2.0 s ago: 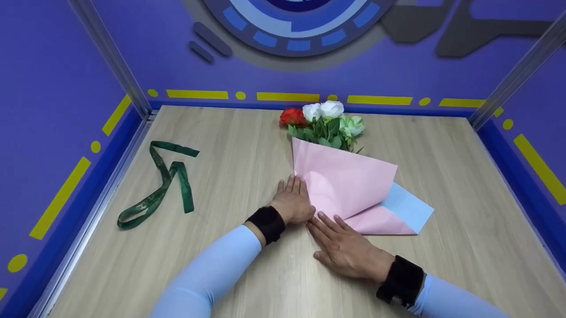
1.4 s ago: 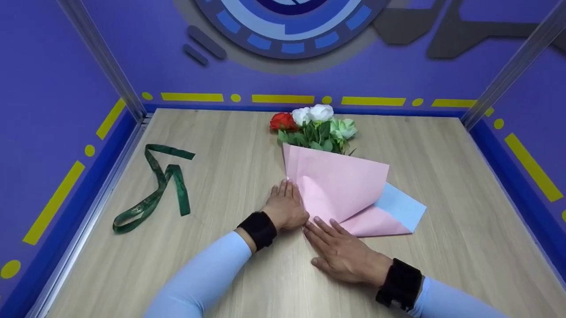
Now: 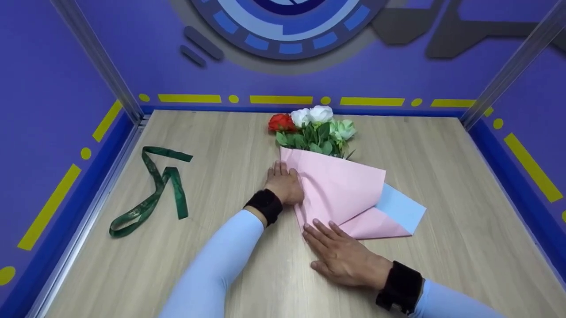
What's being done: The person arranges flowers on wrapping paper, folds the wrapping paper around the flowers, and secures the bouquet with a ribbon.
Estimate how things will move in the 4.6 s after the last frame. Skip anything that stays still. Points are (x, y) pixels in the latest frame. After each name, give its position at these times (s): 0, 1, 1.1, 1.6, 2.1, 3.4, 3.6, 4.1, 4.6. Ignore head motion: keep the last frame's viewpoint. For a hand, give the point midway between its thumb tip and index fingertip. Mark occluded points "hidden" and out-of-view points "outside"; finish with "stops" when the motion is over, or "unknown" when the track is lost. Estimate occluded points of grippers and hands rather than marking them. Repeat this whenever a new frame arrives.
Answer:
left hand: (298, 182) (298, 176) (297, 174) (297, 168) (297, 176) (303, 214) (301, 207) (296, 196) (301, 210)

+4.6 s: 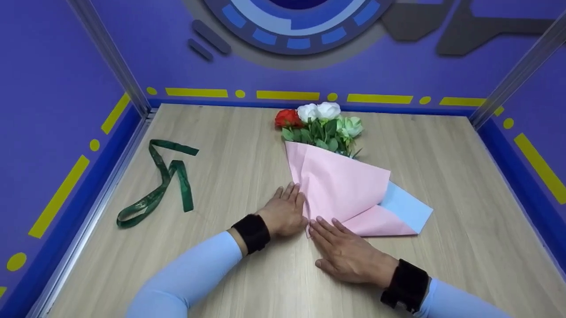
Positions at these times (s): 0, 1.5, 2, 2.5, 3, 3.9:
left hand: (306, 206) (299, 167) (300, 162) (310, 188) (320, 215) unknown

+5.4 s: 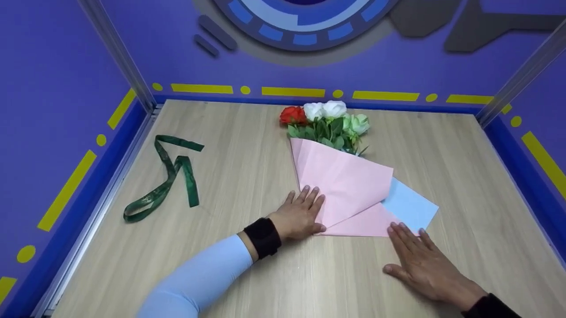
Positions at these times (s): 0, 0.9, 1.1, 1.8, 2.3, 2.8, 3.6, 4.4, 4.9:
pink and blue wrapping paper: (347, 188) (348, 188) (348, 188) (349, 187) (348, 187) (346, 187) (335, 184) (324, 179) (321, 179)
right hand: (390, 248) (426, 218) (425, 215) (423, 201) (425, 201) (374, 215) (358, 204) (335, 210) (330, 212)

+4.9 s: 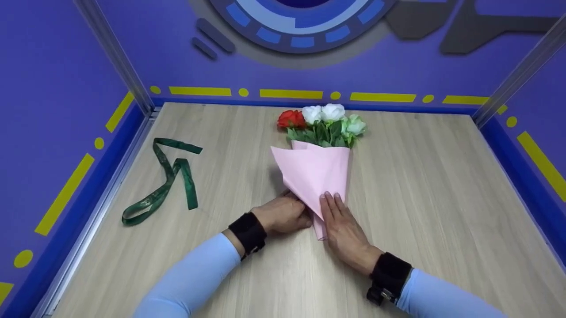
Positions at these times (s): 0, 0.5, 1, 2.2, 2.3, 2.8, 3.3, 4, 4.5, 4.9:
left hand: (310, 212) (298, 180) (297, 185) (293, 190) (293, 188) (280, 181) (329, 216) (336, 232) (338, 241) (338, 241)
right hand: (330, 214) (331, 213) (340, 228) (336, 237) (335, 240) unknown

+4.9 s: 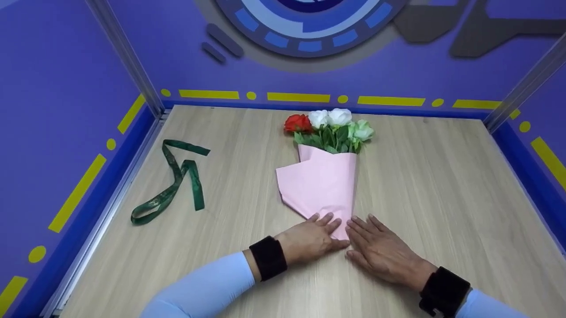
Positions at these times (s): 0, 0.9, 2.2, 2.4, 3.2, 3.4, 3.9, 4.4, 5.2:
right hand: (351, 242) (348, 237) (350, 207) (350, 201) (347, 192) (346, 190) (346, 188) (345, 186) (344, 177)

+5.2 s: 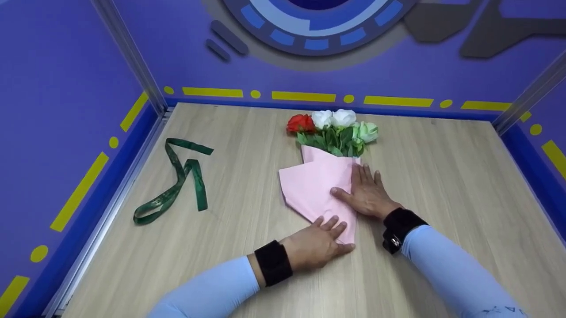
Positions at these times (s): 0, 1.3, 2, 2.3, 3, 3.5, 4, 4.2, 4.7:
right hand: (349, 179) (352, 222) (358, 196) (359, 192) (356, 206) (358, 185) (355, 182) (353, 181) (356, 177)

